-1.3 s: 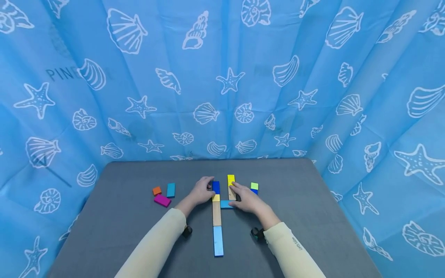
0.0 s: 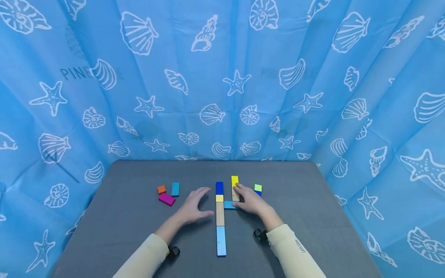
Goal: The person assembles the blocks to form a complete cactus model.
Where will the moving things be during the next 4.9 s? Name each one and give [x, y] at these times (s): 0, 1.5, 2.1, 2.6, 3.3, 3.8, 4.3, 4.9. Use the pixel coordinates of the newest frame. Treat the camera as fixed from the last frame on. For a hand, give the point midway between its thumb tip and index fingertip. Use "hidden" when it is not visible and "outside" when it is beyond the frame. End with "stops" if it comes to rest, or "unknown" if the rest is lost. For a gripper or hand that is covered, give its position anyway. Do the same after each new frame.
dark blue rectangular block: [259, 194] [257, 198] [256, 199] [250, 188] [241, 179] [234, 176] [226, 175] [220, 175]
right hand: [237, 195] [260, 199] [260, 200] [254, 188] [243, 179] [238, 175] [229, 175] [223, 173]

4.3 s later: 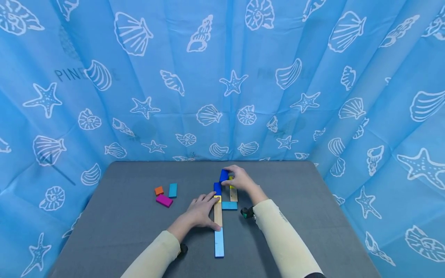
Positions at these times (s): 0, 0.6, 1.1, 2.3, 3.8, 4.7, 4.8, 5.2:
small lime green block: [256, 188] [256, 188] [256, 188] hidden [250, 179] [236, 165] [234, 165] [227, 167]
right hand: [227, 175] [220, 174] [220, 175] [246, 179] [254, 179] [238, 166] [236, 166] [230, 167]

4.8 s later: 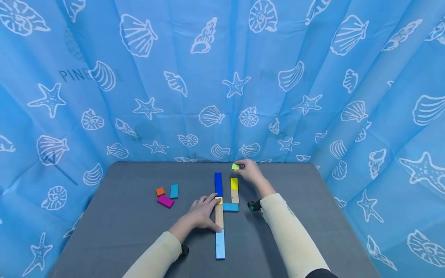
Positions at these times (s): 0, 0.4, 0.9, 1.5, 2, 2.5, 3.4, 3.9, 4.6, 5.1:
small lime green block: [236, 167] [229, 169] [220, 166] [218, 170] stops
left hand: [226, 214] [227, 214] [226, 213] [227, 213] [226, 214] [227, 214] [228, 213] [209, 202] [169, 202] [171, 205]
right hand: [238, 167] [232, 169] [223, 166] [221, 169] [225, 166] [233, 180] [236, 198] [236, 198] unknown

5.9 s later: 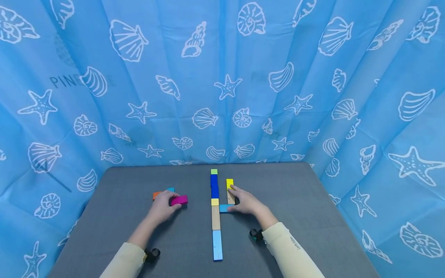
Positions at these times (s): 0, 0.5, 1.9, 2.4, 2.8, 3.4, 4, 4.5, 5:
magenta rectangular block: [179, 200] [195, 198] [203, 197] stops
teal rectangular block: [170, 190] [170, 190] [170, 190] [170, 190] [171, 194] [177, 191] [181, 188] [192, 183] [199, 185]
left hand: [184, 201] [199, 198] [206, 194] [181, 191] [175, 193] [181, 191] [185, 187] [196, 182] [203, 184]

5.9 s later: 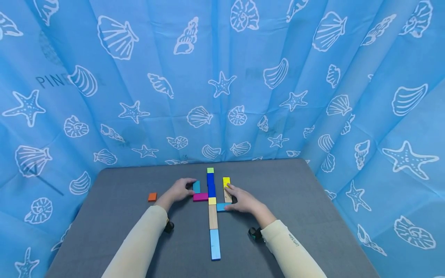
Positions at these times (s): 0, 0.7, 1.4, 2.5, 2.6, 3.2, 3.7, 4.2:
small orange block: [152, 197] [152, 197] [152, 197] [159, 191] [162, 189] [181, 179] [191, 176] [197, 177]
left hand: [200, 186] [187, 185] [155, 194] [165, 190] [167, 189] [186, 179] [196, 176] [201, 176]

